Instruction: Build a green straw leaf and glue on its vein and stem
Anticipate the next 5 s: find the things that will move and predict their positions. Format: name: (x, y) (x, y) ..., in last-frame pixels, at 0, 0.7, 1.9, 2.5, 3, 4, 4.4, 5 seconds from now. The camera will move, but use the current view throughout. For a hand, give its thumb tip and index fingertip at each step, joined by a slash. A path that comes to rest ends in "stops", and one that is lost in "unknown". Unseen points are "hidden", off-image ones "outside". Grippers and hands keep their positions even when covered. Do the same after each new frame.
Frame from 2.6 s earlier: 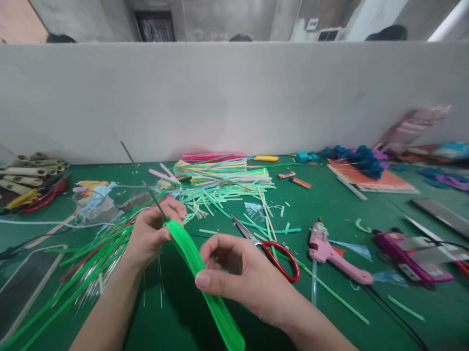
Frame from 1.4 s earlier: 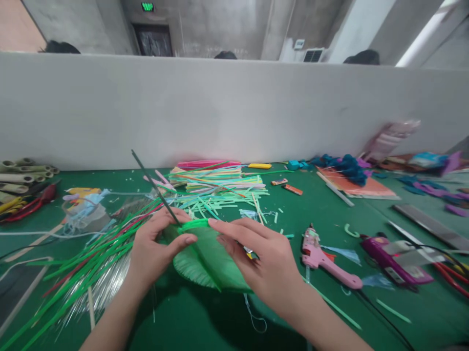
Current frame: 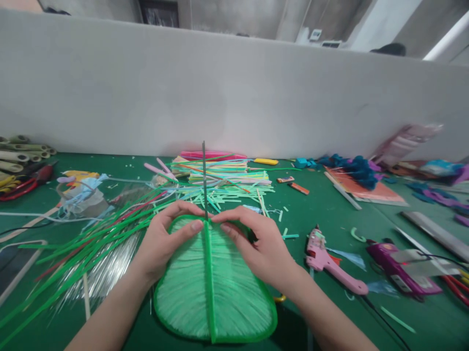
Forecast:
green straw leaf with wire stem: (210, 281) (214, 288) (213, 293) (212, 292) (206, 286) (195, 242) (196, 240) (191, 233)
left hand: (204, 222)/(198, 215) (213, 229)/(205, 225) (216, 233)/(210, 231) (215, 241)/(209, 237) (206, 227)/(197, 225) (174, 197)/(179, 198) stops
right hand: (224, 225)/(211, 222) (222, 229)/(213, 229) (229, 230)/(226, 231) (231, 236)/(230, 243) (227, 244)/(232, 255) (232, 247)/(233, 257) (236, 247)/(237, 250) (218, 297)/(218, 252)

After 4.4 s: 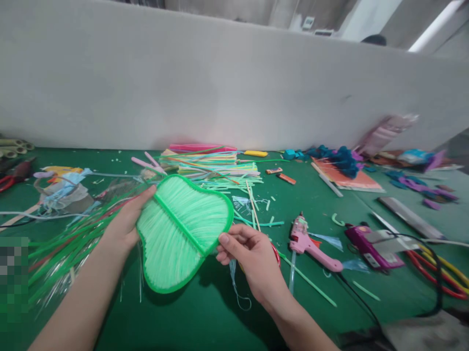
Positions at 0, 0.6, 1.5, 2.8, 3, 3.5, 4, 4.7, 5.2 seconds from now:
green straw leaf with wire stem: (182, 230) (180, 225) (186, 227) (184, 227) (191, 228) (216, 223) (236, 244) (222, 244) (180, 199)
left hand: (160, 188)/(167, 191) (160, 187)/(167, 190) (165, 190)/(174, 192) (168, 193)/(176, 196) (164, 190)/(170, 191) (169, 220)/(172, 206) (185, 226)/(191, 220) (194, 225)/(191, 226) (151, 212)/(149, 207)
right hand: (218, 234)/(221, 237) (201, 280)/(204, 240) (194, 255)/(214, 259) (251, 265)/(238, 290) (236, 247)/(231, 251) (266, 212)/(258, 222) (239, 183)/(253, 197) (208, 195)/(220, 203) (239, 207)/(229, 206)

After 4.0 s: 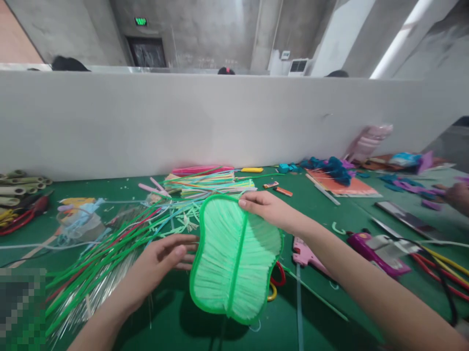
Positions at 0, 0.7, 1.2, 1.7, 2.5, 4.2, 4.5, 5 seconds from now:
green straw leaf with wire stem: (237, 258) (226, 260) (185, 220) (228, 288) (198, 288) (201, 276) stops
pink hot glue gun: (304, 253) (304, 253) (304, 253) (304, 253) (304, 253) hidden (282, 292) (242, 311)
long green pipe cleaner: hidden hidden hidden hidden hidden (201, 224) (194, 233) (194, 233)
left hand: (191, 244)/(196, 239) (199, 244)/(196, 245) (160, 234)/(158, 229) (173, 281)/(175, 266) (132, 253)/(132, 247) (187, 237)/(186, 239) (175, 246)/(166, 250) (178, 252)/(170, 253)
right hand: (235, 202)/(249, 213) (210, 215)/(222, 220) (237, 223)/(229, 224) (247, 264)/(235, 254) (218, 248)/(212, 244) unknown

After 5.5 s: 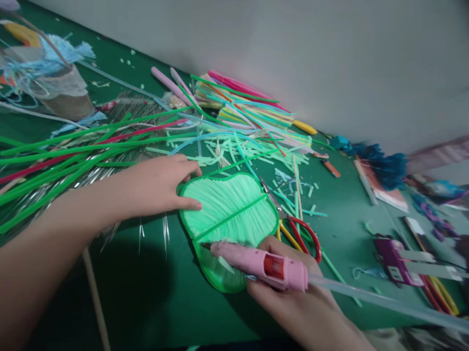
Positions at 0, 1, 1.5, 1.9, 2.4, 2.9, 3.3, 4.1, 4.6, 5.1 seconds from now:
pink hot glue gun: (262, 265) (258, 264) (256, 262) (257, 262) (257, 264) (258, 263) (260, 269) (264, 276) (267, 281) (274, 286)
right hand: (257, 274)/(269, 281) (255, 272)/(266, 279) (252, 268)/(266, 276) (254, 268)/(268, 276) (253, 269)/(268, 278) (256, 271)/(270, 278) (258, 274)/(269, 283) (260, 278)/(275, 291) (263, 283)/(277, 294) (271, 287)/(285, 297)

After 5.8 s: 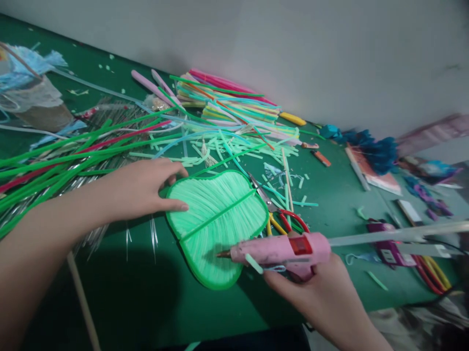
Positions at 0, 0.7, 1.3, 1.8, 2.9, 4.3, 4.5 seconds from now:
pink hot glue gun: (284, 253) (262, 236) (250, 232) (247, 233) (248, 237) (255, 244) (256, 244)
right hand: (269, 264)/(267, 274) (267, 247)/(281, 233) (258, 246)/(267, 232) (256, 246)/(265, 234) (261, 252)/(268, 239) (271, 255)/(276, 246) (273, 256)/(278, 246)

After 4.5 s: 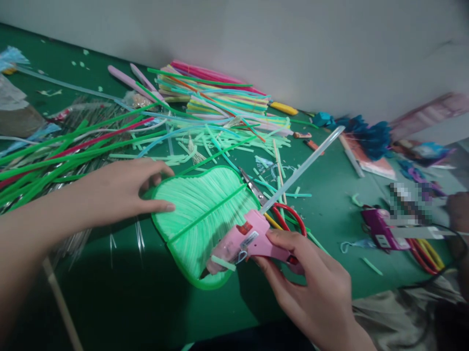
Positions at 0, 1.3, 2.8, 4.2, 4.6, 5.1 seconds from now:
green straw leaf with wire stem: (204, 218) (204, 218) (221, 250) (237, 249) stops
pink hot glue gun: (245, 241) (258, 244) (330, 229) (306, 221) (274, 208) (270, 206)
long green pipe cleaner: (196, 166) (196, 166) (216, 158) (178, 198) stops
left hand: (179, 201)/(170, 179) (171, 200)/(168, 177) (196, 175)/(209, 179) unknown
right hand: (263, 251)/(266, 242) (286, 252)/(282, 247) (322, 239)/(326, 228) (316, 230)/(307, 225) (285, 215)/(279, 215) (279, 214)/(273, 209)

